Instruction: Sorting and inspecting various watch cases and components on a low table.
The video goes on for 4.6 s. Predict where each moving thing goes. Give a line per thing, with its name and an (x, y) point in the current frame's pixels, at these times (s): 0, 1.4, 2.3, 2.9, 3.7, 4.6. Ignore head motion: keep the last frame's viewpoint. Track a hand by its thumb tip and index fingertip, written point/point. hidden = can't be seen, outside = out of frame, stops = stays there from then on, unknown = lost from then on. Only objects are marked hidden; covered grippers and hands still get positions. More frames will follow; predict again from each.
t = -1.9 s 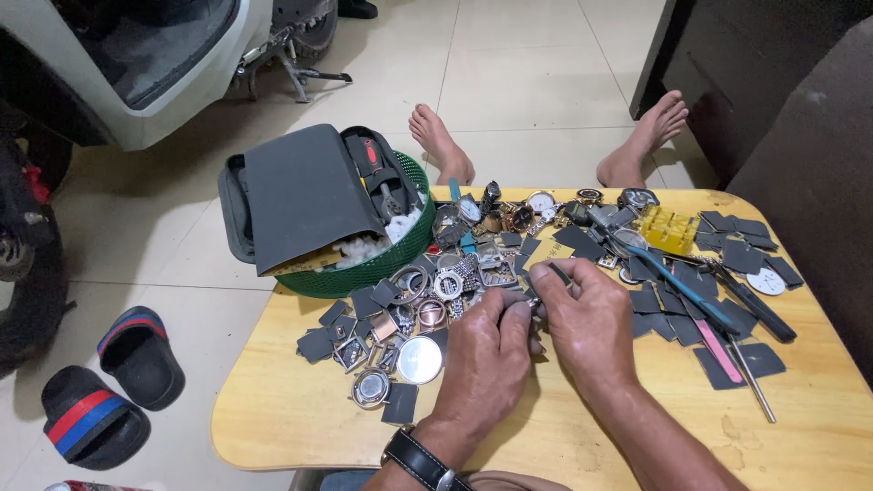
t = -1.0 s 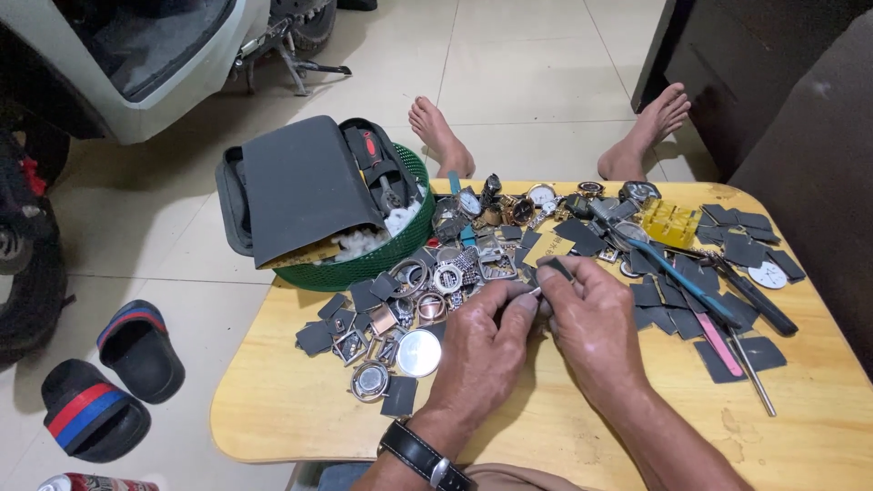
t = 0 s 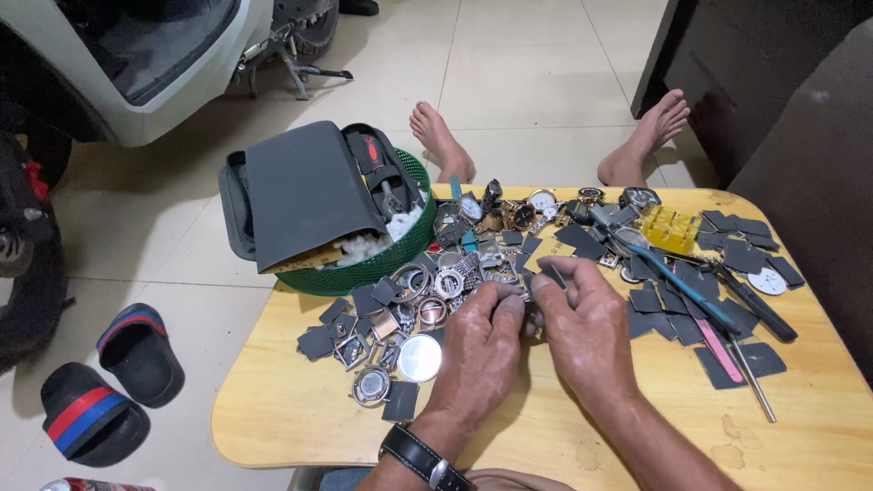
small dark sandpaper piece: (551, 276) (549, 287) (531, 283) (535, 281) (533, 287) (533, 290)
right hand: (540, 287)/(546, 262) (537, 295)/(545, 293) (539, 292)/(545, 281) (535, 291)/(537, 287) (541, 295)/(537, 289) (542, 300)/(536, 294)

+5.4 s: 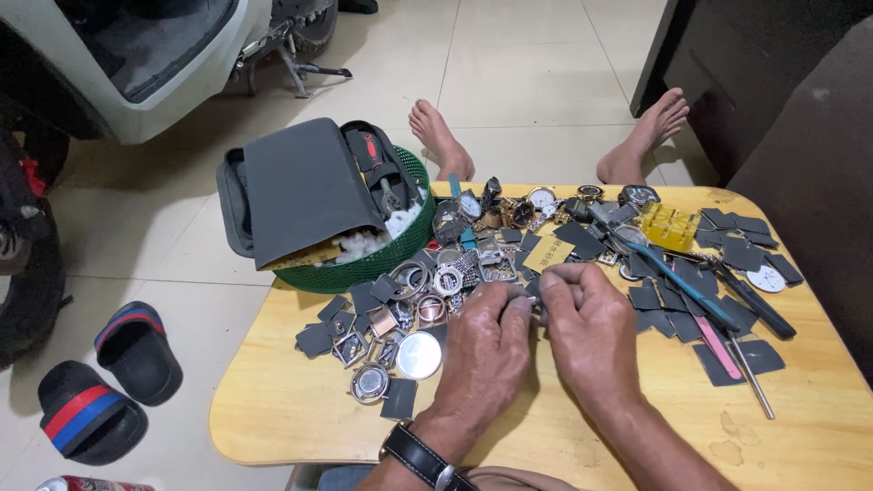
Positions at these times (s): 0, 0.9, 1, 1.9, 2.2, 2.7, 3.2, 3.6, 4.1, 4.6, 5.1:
small dark sandpaper piece: (536, 288) (539, 285) (536, 285) (534, 286) (534, 285) (535, 288) (543, 287) (557, 283) (541, 289) stops
right hand: (547, 286)/(547, 279) (551, 290)/(550, 281) (541, 300)/(539, 294) (544, 298)/(543, 289) (544, 294)/(537, 286) (543, 293)/(541, 284) (555, 290)/(548, 278) (572, 288)/(582, 260) (551, 305)/(542, 291) (549, 289)/(548, 279) (548, 286)/(547, 276)

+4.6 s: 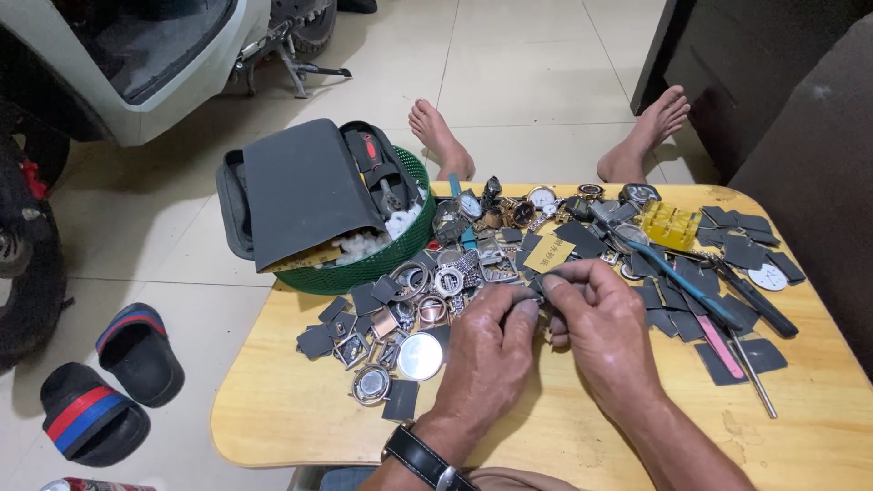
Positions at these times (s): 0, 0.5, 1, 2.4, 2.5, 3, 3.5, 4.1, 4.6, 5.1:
right hand: (550, 290)/(549, 279) (549, 287)/(548, 276) (548, 294)/(545, 277) (540, 284)/(536, 279) (538, 288)/(533, 281) (534, 286)/(533, 275) (535, 281)/(533, 272) (536, 289)/(536, 281) stops

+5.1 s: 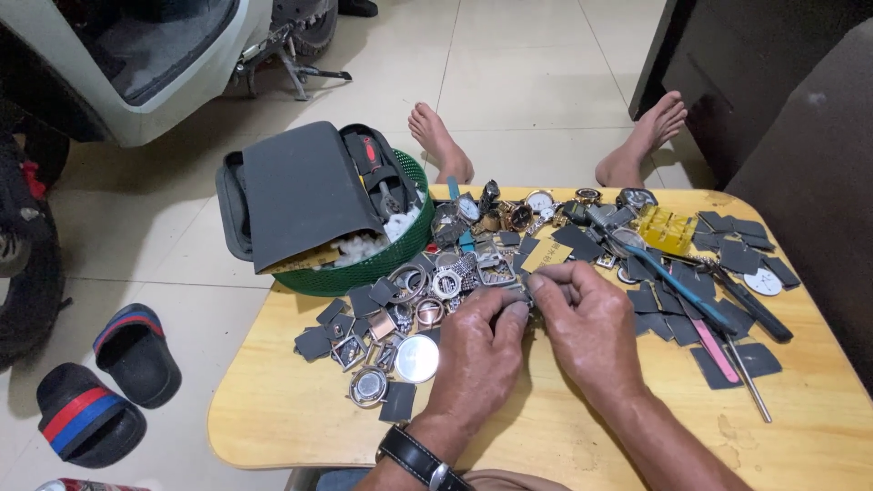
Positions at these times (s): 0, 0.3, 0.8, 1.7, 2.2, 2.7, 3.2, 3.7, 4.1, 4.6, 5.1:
small dark sandpaper piece: (528, 289) (529, 288) (549, 287) (530, 283) (533, 283) (535, 284) (529, 292) (523, 299) (541, 284) (530, 283) (529, 283)
right hand: (536, 290)/(536, 281) (538, 291)/(537, 283) (565, 282)/(564, 273) (537, 284)/(537, 278) (542, 279)/(544, 274) (541, 276)/(546, 271) (537, 288)/(537, 281) (531, 294)/(531, 285) (545, 278)/(542, 272) (539, 293)/(540, 285) (537, 283)/(539, 275)

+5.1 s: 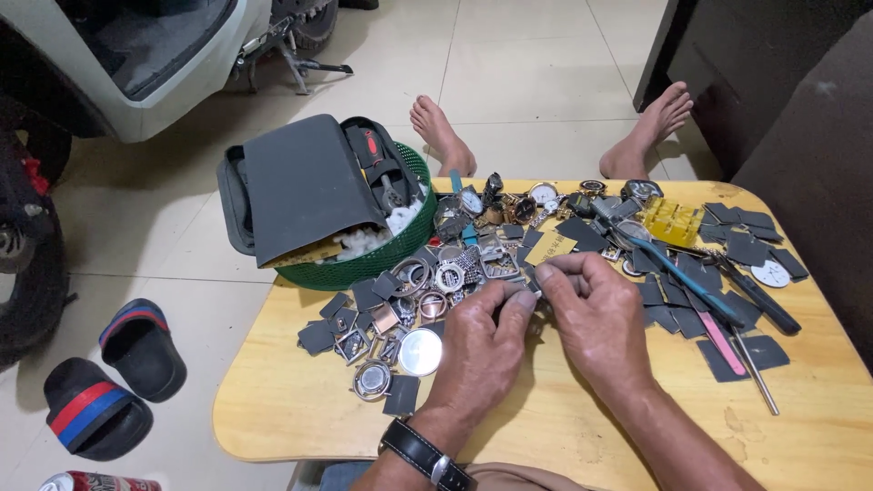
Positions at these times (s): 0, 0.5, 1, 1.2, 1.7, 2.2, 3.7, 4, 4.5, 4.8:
right hand: (542, 277)/(544, 270) (545, 283)/(548, 278) (556, 279)/(556, 270) (559, 288)/(556, 283) (545, 288)/(546, 282) (543, 281)/(544, 272) stops

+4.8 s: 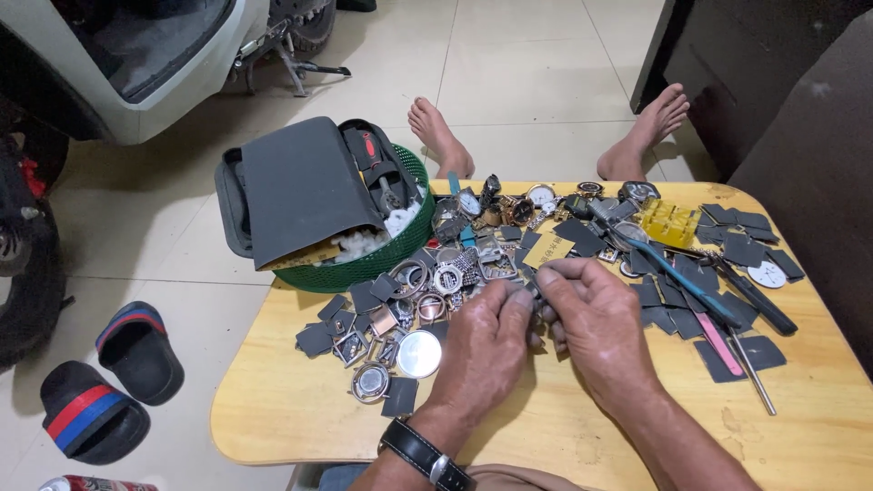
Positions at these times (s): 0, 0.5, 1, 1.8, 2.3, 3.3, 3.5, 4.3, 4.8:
right hand: (545, 284)/(543, 271) (539, 289)/(542, 277) (547, 280)/(546, 272) (546, 277)/(551, 273) (557, 272)/(556, 268) (535, 291)/(536, 283) (541, 281)/(541, 275) (536, 283)/(538, 277) (534, 292)/(533, 289)

